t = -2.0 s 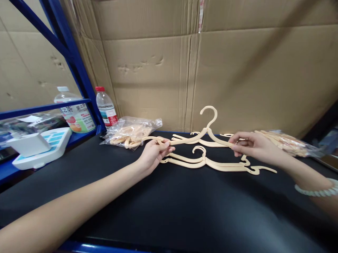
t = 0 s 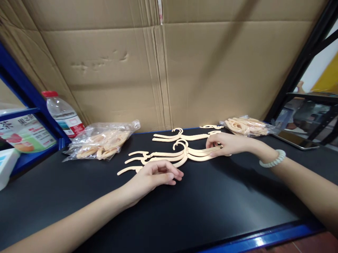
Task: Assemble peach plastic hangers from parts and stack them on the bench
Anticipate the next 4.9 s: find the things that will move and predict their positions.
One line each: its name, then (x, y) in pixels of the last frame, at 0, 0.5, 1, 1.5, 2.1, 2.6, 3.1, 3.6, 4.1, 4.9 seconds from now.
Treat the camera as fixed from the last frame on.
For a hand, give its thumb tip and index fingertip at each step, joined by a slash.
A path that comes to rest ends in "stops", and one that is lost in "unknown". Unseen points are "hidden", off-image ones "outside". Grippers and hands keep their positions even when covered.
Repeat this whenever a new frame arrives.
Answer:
peach hanger end piece: (212, 127) (212, 127) (212, 127) (212, 127) (209, 127) (210, 125) (214, 117) (196, 124) (159, 162) (149, 157)
left hand: (178, 176)/(178, 177) (171, 167)/(173, 168) (177, 174)/(176, 178) (175, 178)/(176, 181) (175, 176)/(176, 179) (175, 175)/(176, 179) (175, 175)/(175, 178) (176, 176)/(175, 178) (175, 170)/(175, 154) (165, 165)/(164, 166)
right hand: (210, 157)/(209, 152) (210, 156)/(209, 152) (209, 157)/(209, 152) (220, 132)/(215, 133) (226, 130)/(218, 131) (226, 130)/(216, 128) (226, 127)/(215, 124) (204, 134)/(200, 127) (186, 160)/(179, 155) (207, 138)/(202, 138)

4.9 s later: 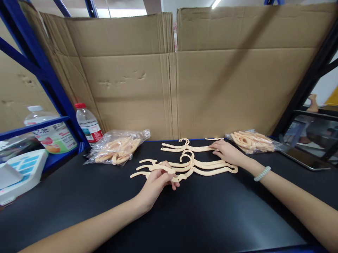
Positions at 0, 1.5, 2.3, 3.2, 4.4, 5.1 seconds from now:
peach plastic hanger: (186, 148) (204, 144) (203, 144) (201, 146) (197, 143) (198, 144)
peach hanger end piece: (166, 170) (150, 153) (149, 154) (149, 153) stops
left hand: (176, 176)/(174, 177) (164, 158)/(160, 160) (163, 159)/(159, 160) (163, 161)/(158, 162) (159, 156)/(153, 158) (160, 159)/(156, 160)
right hand: (213, 150)/(209, 150) (220, 150)/(219, 149) stops

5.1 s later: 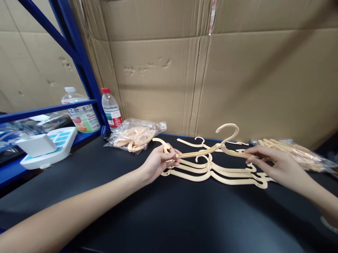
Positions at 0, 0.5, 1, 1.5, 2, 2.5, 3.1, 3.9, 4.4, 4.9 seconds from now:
peach plastic hanger: (222, 145) (222, 146) (219, 148) (221, 148) (221, 148) (220, 152) (217, 149) (223, 127) (218, 144) (212, 178)
peach hanger end piece: (165, 145) (165, 145) (165, 146) (166, 146) (166, 146) (163, 145) (160, 143) (163, 130) (160, 153) (157, 172)
left hand: (177, 154)/(173, 154) (175, 152)/(172, 154) (177, 155)/(171, 156) (178, 155)/(171, 156) (178, 157)/(171, 157) (175, 157)/(168, 153) (172, 155)/(166, 150) (180, 157)/(178, 159) (198, 217)/(202, 224) (200, 214)/(202, 220)
right hand: (249, 157)/(244, 155) (248, 156)/(244, 155) (248, 158)/(242, 156) (247, 158)/(243, 155) (249, 157)/(244, 155) (247, 159)/(242, 157) (243, 162)/(239, 160) (247, 155)/(243, 152) (248, 167)/(248, 168) (252, 185)/(248, 185)

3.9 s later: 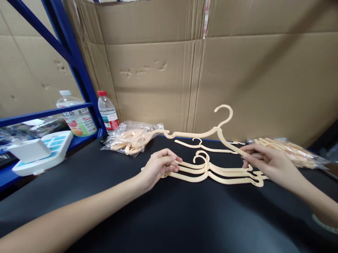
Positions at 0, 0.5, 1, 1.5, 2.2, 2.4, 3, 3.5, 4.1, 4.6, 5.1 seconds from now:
peach plastic hanger: (219, 128) (214, 145) (208, 179) (209, 170) stops
peach hanger end piece: (160, 132) (165, 155) (164, 173) (165, 172) (167, 167) (167, 168) (165, 168) (160, 166) stops
peach hanger end piece: (236, 143) (236, 143) (236, 143) (236, 143) (236, 143) (236, 143) (236, 143) (236, 143) (236, 143) (233, 141) (225, 140)
left hand: (178, 159)/(175, 161) (196, 218)/(200, 225) (198, 216)/(200, 221) (194, 196)/(197, 200) (191, 194)/(196, 198) (191, 194)/(195, 200) (192, 194)/(194, 201) (190, 194)/(193, 201) stops
right hand: (243, 155)/(239, 152) (244, 167)/(244, 168) (248, 184)/(245, 184) (246, 174)/(247, 174) (249, 177)/(254, 179) (248, 178)/(253, 181) (245, 177)/(254, 180) (245, 164)/(248, 167) (249, 147)/(241, 144) (236, 144)/(236, 140) (233, 140)/(229, 142)

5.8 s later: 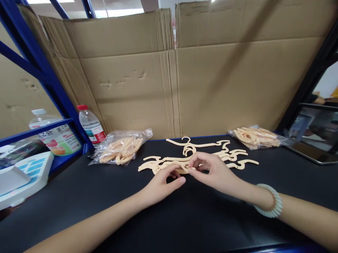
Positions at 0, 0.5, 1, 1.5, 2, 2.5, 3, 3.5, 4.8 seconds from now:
peach plastic hanger: (189, 143) (189, 143) (189, 144) (191, 138) (209, 139) (212, 149) (213, 149) (213, 148) (209, 154)
peach hanger end piece: (180, 165) (175, 170) (172, 168) (164, 159) (157, 154) (161, 156) (162, 155) stops
left hand: (185, 179)/(187, 173) (187, 174)/(184, 183) (185, 173)/(182, 181) (176, 166)/(175, 173) (169, 159)/(168, 162) (175, 161)/(171, 164) (175, 163)/(173, 166) (174, 164)/(172, 167) (174, 161)/(169, 166)
right hand: (190, 170)/(189, 170) (188, 179)/(190, 175) (203, 145)/(198, 142) (205, 141)/(205, 142) (220, 150)/(217, 150) (221, 157)/(218, 158) (223, 156)/(219, 156) (222, 155)/(219, 156) (219, 159)/(214, 159)

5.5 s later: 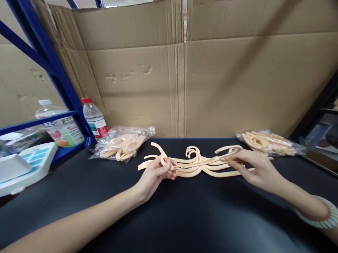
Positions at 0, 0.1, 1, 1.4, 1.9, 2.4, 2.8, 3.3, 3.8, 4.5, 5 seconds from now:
peach plastic hanger: (201, 162) (201, 162) (201, 162) (201, 162) (201, 162) (201, 162) (201, 162) (201, 162) (202, 165) (200, 147) (201, 151)
peach plastic hanger: (202, 168) (202, 168) (202, 168) (202, 168) (202, 168) (202, 168) (202, 168) (202, 168) (203, 169) (200, 150) (201, 153)
peach plastic hanger: (219, 158) (219, 158) (219, 159) (219, 158) (218, 160) (215, 164) (211, 148) (203, 163) (204, 173) (201, 152) (202, 156)
peach plastic hanger: (199, 157) (199, 157) (199, 157) (199, 157) (199, 157) (199, 157) (199, 157) (199, 157) (200, 157) (199, 143) (200, 146)
peach plastic hanger: (200, 160) (200, 160) (200, 160) (200, 160) (200, 160) (200, 160) (200, 160) (200, 160) (201, 161) (200, 145) (200, 148)
peach hanger end piece: (145, 167) (145, 167) (145, 167) (145, 167) (145, 167) (145, 167) (145, 167) (145, 167) (153, 167) (159, 150) (156, 155)
peach hanger end piece: (162, 153) (162, 153) (162, 154) (163, 154) (165, 155) (163, 154) (154, 157) (148, 195) (151, 174) (157, 154) (155, 157)
left hand: (173, 162)/(171, 167) (174, 162)/(170, 167) (173, 160)/(170, 166) (174, 163)/(174, 167) (175, 165)/(172, 169) (175, 168)/(168, 170) (172, 162)/(165, 165) (192, 228)/(207, 240) (192, 212)/(197, 181) (193, 174)/(189, 153) (186, 171)/(189, 162)
right hand: (230, 162)/(225, 162) (230, 162)/(224, 162) (232, 162)/(228, 163) (231, 161)/(227, 161) (231, 163)/(226, 164) (229, 166)/(223, 165) (227, 163)/(221, 160) (225, 173)/(223, 175) (217, 179)/(210, 161) (210, 158)/(202, 145) (212, 160)/(206, 156)

